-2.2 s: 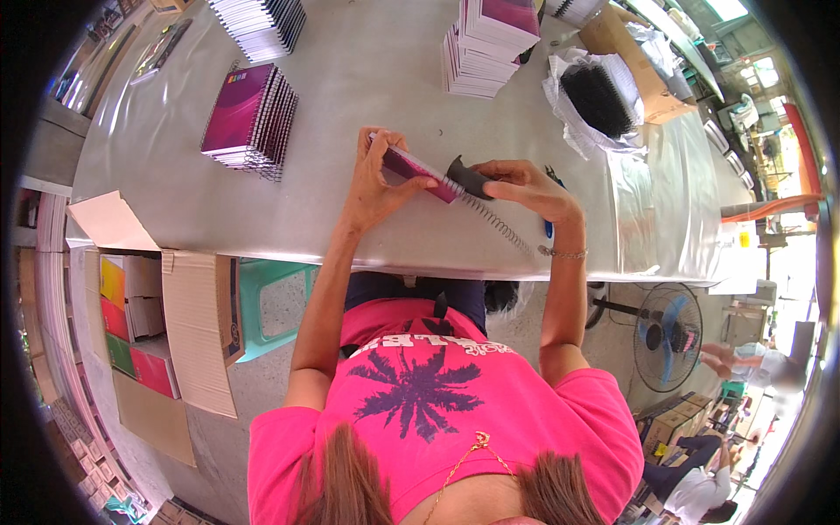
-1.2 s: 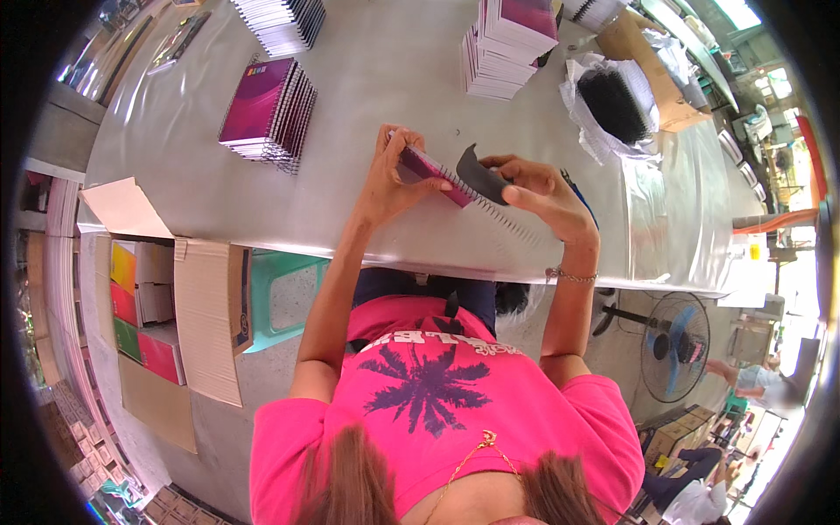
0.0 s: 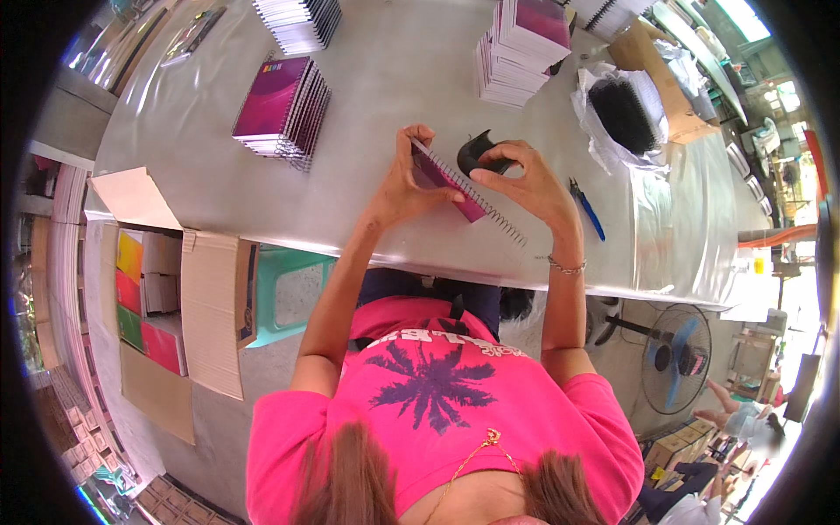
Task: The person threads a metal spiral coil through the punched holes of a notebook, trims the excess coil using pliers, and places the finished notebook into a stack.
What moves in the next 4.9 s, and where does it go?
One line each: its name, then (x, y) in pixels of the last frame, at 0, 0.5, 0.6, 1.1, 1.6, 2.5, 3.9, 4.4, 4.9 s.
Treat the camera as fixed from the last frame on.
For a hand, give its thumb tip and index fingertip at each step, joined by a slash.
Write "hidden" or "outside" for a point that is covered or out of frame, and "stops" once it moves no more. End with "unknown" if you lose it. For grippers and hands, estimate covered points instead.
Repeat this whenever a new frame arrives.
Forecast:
purple notebook: (448, 181) (448, 182) (450, 183) (466, 174) (471, 176) (470, 173) (274, 96) stops
metal spiral coil: (478, 197) (469, 191) (467, 188) (478, 163) (479, 162) (474, 157) (298, 98) stops
black curved rubber pad: (479, 155) (465, 169) (464, 159) (492, 152) stops
blue-handled pliers: (584, 206) (584, 206) (584, 206) (578, 211) (441, 205) (442, 221) (574, 200) stops
purple notebook: (542, 20) (542, 20) (542, 20) (542, 20) (542, 20) (542, 20) (542, 20) (564, 21) (473, 158)
left hand: (461, 204)/(427, 137) (462, 199)/(430, 136) (461, 198)/(430, 138) (439, 164)/(436, 153) (428, 173)/(438, 159) (426, 174)/(433, 155) (238, 117)/(231, 114) (278, 120)/(279, 105) (424, 153)/(436, 137)
right hand: (477, 190)/(480, 174) (478, 183)/(472, 170) (477, 176)/(473, 161) (566, 222)/(588, 206) (439, 232)/(455, 190) (463, 213)/(439, 206) (585, 58)/(575, 56) (565, 31)/(580, 28) (554, 120)/(547, 102)

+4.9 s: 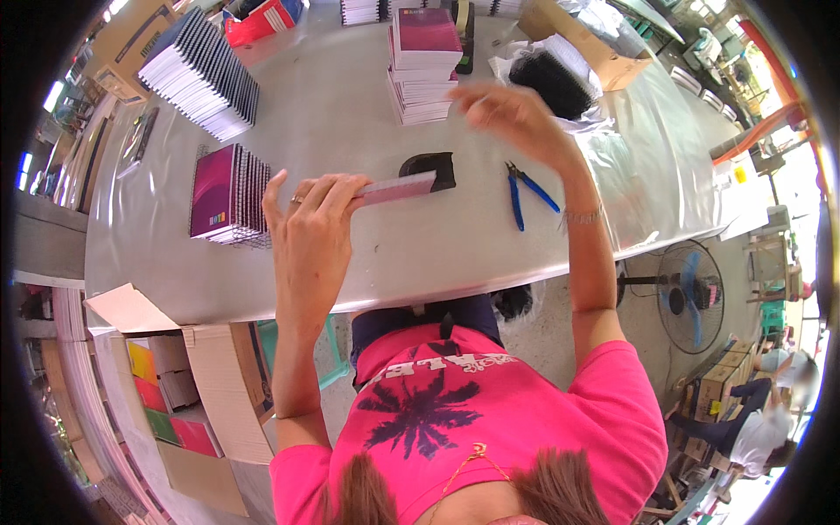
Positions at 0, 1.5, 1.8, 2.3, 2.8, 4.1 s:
purple notebook: (391, 192) (387, 227) (384, 225) stops
left hand: (357, 198)/(363, 179) (429, 220)/(395, 211) (431, 219)/(393, 208) (428, 219)/(393, 207) (416, 216)/(394, 206) (411, 220)/(391, 206)
right hand: (477, 118)/(465, 103) (459, 214)/(446, 201) (456, 217)/(446, 208) (440, 208)/(441, 199) (436, 208)/(436, 199) (430, 218)/(425, 200)

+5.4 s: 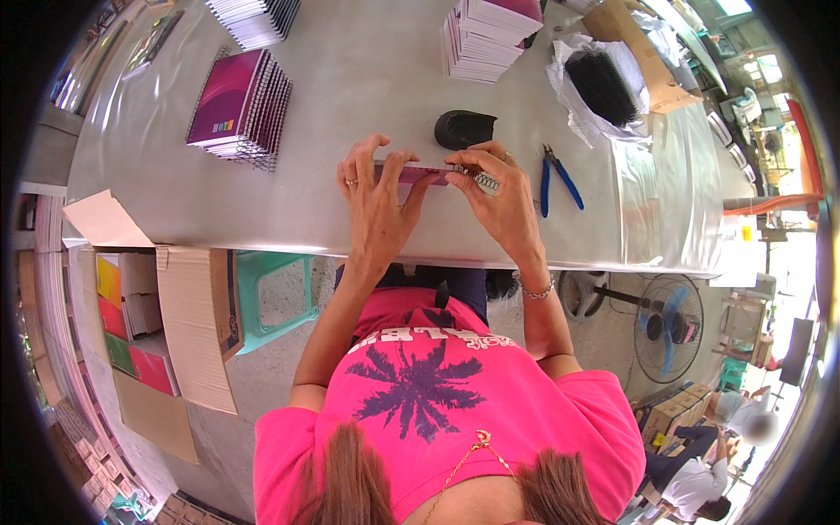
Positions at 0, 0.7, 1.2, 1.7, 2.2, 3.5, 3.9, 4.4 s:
black curved rubber pad: (465, 129) (465, 129) (444, 138) (476, 156) (476, 140) (468, 157) (457, 165) (447, 158)
purple notebook: (402, 173) (395, 173) (388, 157) (388, 155) (390, 154) (409, 167) (414, 170) (417, 171)
metal spiral coil: (480, 179) (480, 186) (474, 198) (470, 199) (476, 201) (458, 194) (455, 191) (443, 181)
left hand: (426, 178)/(412, 157) (427, 184)/(388, 157) (410, 174)/(374, 140) (414, 176)/(374, 135) (417, 179)/(375, 136) (428, 187)/(378, 117) (430, 186)/(385, 117) (431, 189)/(388, 119)
right hand: (451, 175)/(453, 161) (455, 178)/(453, 166) (458, 174)/(467, 149) (497, 174)/(457, 152) (458, 164)/(477, 135) (485, 184)/(455, 164) (472, 179)/(448, 159) (451, 180)/(440, 154)

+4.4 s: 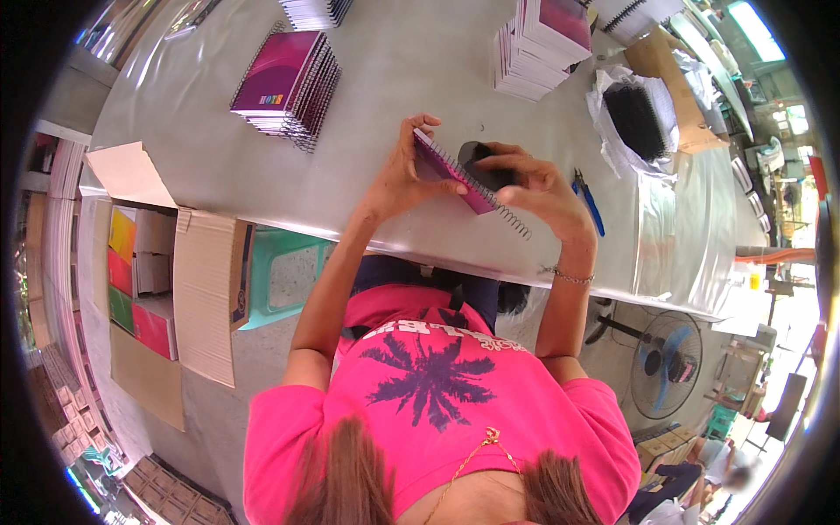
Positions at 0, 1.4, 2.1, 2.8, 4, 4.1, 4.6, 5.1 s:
black curved rubber pad: (486, 165) (510, 144) stops
blue-handled pliers: (585, 198) (539, 197) (434, 199) (581, 185) (580, 182) (580, 182) (584, 194) (584, 194)
purple notebook: (453, 173) (468, 163) (472, 163) (296, 13) (300, 47) (301, 47) (299, 49) (297, 55)
metal spiral coil: (478, 186) (478, 153) (481, 150) outside (321, 46) (323, 44) (321, 45) (323, 58)
left hand: (464, 193)/(431, 119) (442, 157)/(441, 144) (425, 166)/(440, 145) (265, 32)/(287, 3) (319, 68)/(304, 23) (320, 69)/(300, 23) (314, 82)/(279, 21) (315, 79)/(282, 17)
right hand: (487, 187)/(478, 160) (517, 214)/(548, 176) (425, 219)/(446, 174) (569, 194)/(581, 173) (568, 189)/(585, 173) (568, 189)/(584, 173) (576, 125)/(584, 106) (573, 17)/(575, 25)

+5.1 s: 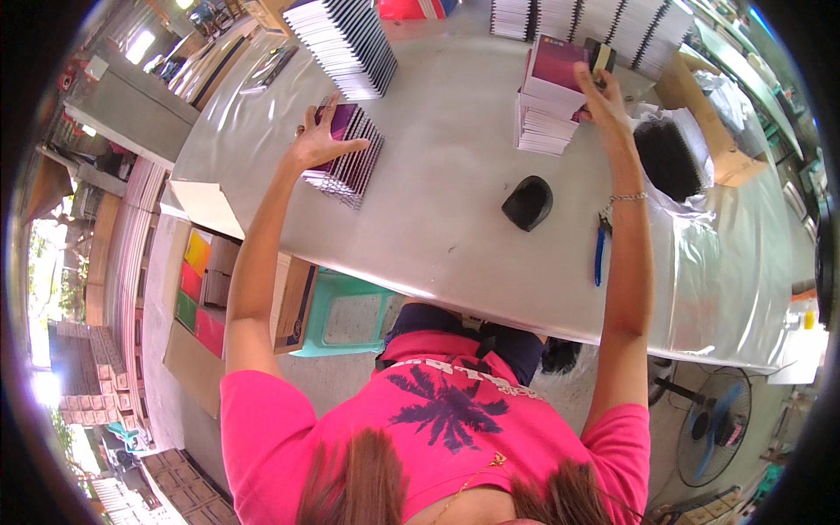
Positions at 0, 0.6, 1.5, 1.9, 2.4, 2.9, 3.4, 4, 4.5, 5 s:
purple notebook: (560, 64) (572, 66) (512, 155) (457, 229) stops
metal spiral coil: hidden hidden hidden hidden hidden (584, 200) (539, 246) (535, 251) stops
left hand: (364, 147)/(333, 91) (441, 132)/(431, 59) (472, 136)/(503, 113) (447, 228)/(458, 221) (497, 246)/(474, 225) (496, 243)/(478, 231) stops
right hand: (578, 65)/(589, 72) (580, 70)/(577, 73) (530, 150)/(519, 117) (646, 158)/(650, 153) (648, 162)/(647, 151) (578, 199)/(574, 189) (517, 240)/(513, 231) (518, 244)/(516, 240) (530, 243)/(519, 231) (515, 250)/(517, 237)

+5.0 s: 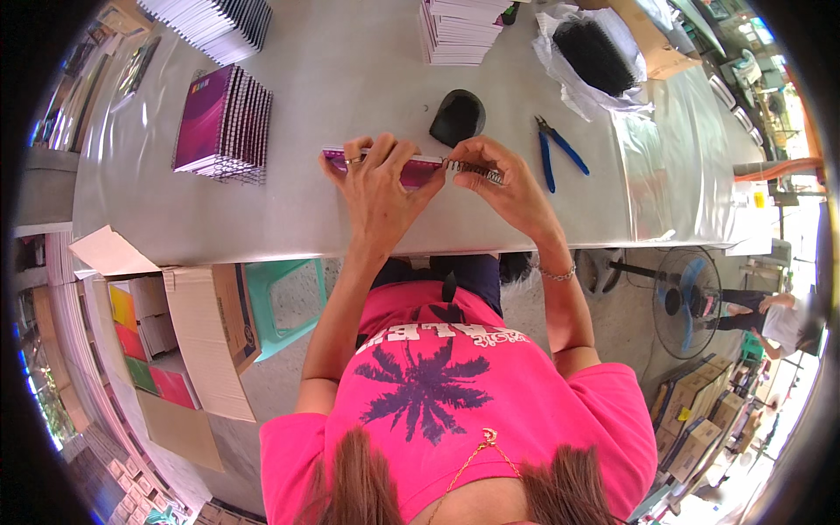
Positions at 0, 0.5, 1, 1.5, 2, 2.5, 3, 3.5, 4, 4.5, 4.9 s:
black curved rubber pad: (457, 118) (457, 118) (457, 118) (457, 118) (457, 118) (457, 118) (455, 120) (467, 173) (481, 186) (476, 152) (471, 153)
metal spiral coil: (474, 169) (476, 163) (488, 160) (463, 160) (471, 164) (470, 173) (465, 167) (489, 209) (477, 213) (481, 200) (483, 200)
left hand: (435, 172)/(413, 161) (438, 170)/(413, 159) (419, 170)/(414, 154) (421, 167)/(417, 153) (424, 167)/(419, 156) (422, 174)/(412, 148) (419, 179)/(368, 148) (423, 183)/(373, 144) (423, 192)/(374, 150) (427, 186)/(378, 144) (428, 186)/(381, 142)
right hand: (456, 175)/(454, 159) (457, 169)/(455, 155) (449, 159)/(455, 149) (441, 165)/(444, 146) (442, 165)/(444, 144) (440, 172)/(440, 153) (453, 141)/(456, 113) (457, 157)/(440, 140) (473, 166)/(441, 168) (478, 185)/(468, 121) (474, 194)/(461, 133)

